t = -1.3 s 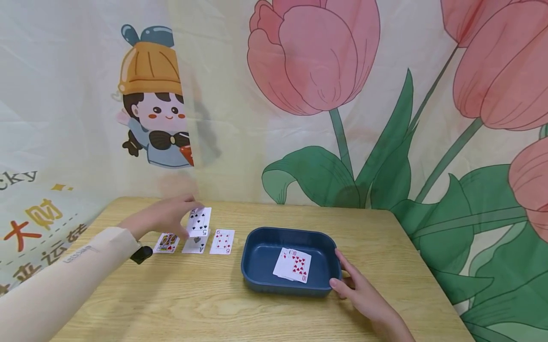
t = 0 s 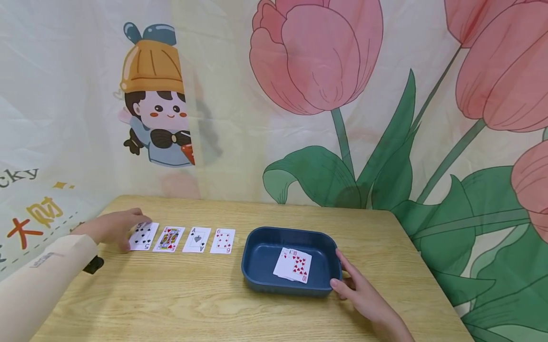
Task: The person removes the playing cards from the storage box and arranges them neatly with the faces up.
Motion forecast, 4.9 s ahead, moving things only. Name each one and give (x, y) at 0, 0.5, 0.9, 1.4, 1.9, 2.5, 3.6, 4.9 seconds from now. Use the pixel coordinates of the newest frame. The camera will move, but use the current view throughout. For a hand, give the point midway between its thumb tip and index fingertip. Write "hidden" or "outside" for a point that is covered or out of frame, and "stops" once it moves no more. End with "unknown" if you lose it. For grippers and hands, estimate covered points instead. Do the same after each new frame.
left hand: (133, 236) (130, 237) (130, 238) (127, 237) (132, 232) (191, 209) (287, 251) (287, 265)

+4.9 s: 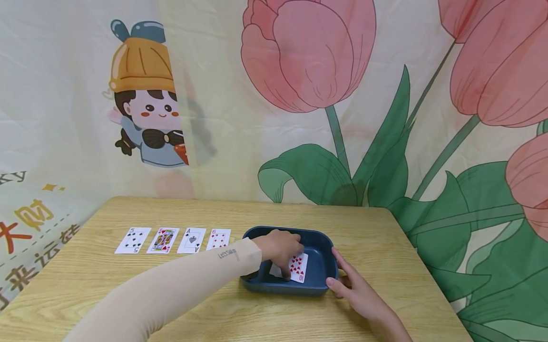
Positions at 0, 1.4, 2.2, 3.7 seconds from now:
ten of hearts card: (296, 267) (276, 244) (212, 227) (111, 237)
left hand: (283, 265) (264, 242) (201, 227) (104, 237)

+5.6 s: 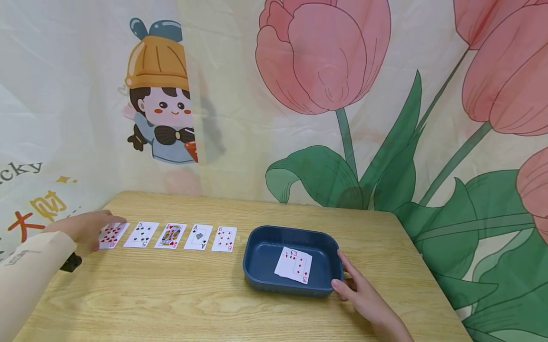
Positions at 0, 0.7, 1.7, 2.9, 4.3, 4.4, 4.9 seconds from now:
five of diamonds card: (298, 267) (298, 267) (298, 267) (303, 268) (238, 230) (231, 234) (220, 264)

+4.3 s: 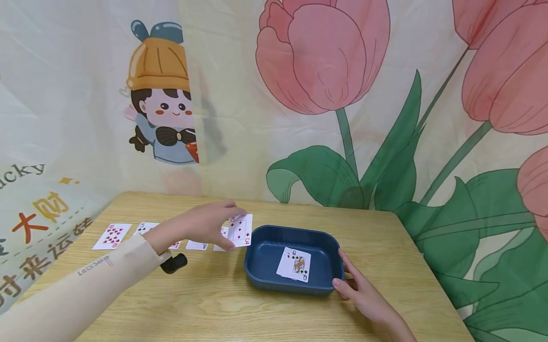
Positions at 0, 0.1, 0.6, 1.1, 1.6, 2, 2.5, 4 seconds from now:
five of diamonds card: (240, 230) (232, 234) (222, 263) (221, 275) (220, 275) (220, 276) (220, 275) (220, 280)
left hand: (229, 231) (222, 234) (210, 261) (209, 274) (209, 273) (209, 273) (209, 272) (289, 254)

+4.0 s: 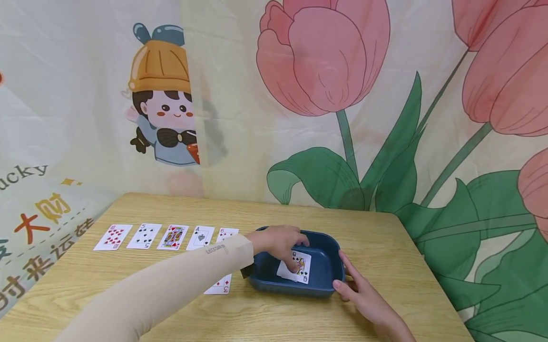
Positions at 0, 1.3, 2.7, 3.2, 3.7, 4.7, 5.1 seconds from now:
queen of spades card: (298, 267) (301, 265) (287, 247) (255, 239) (210, 253) (190, 273) (191, 274)
left hand: (289, 255) (287, 262) (275, 246) (243, 238) (201, 251) (181, 271) (181, 271)

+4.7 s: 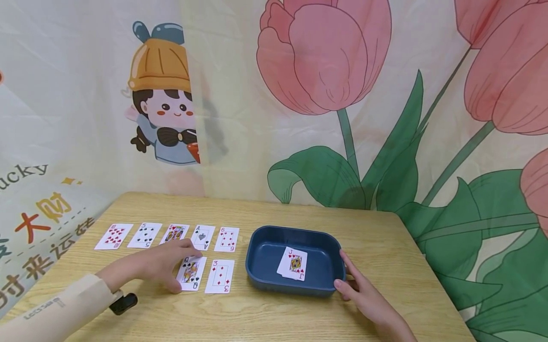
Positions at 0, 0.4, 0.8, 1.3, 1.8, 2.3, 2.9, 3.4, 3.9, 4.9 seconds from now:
jack of hearts card: (295, 264) (295, 264) (295, 264) (295, 264) (295, 264) (295, 264) (297, 265) (297, 264) (299, 264) (289, 245)
left hand: (182, 270) (182, 271) (183, 271) (210, 243) (267, 234) (286, 245) (283, 259) (285, 263) (286, 261) (278, 245)

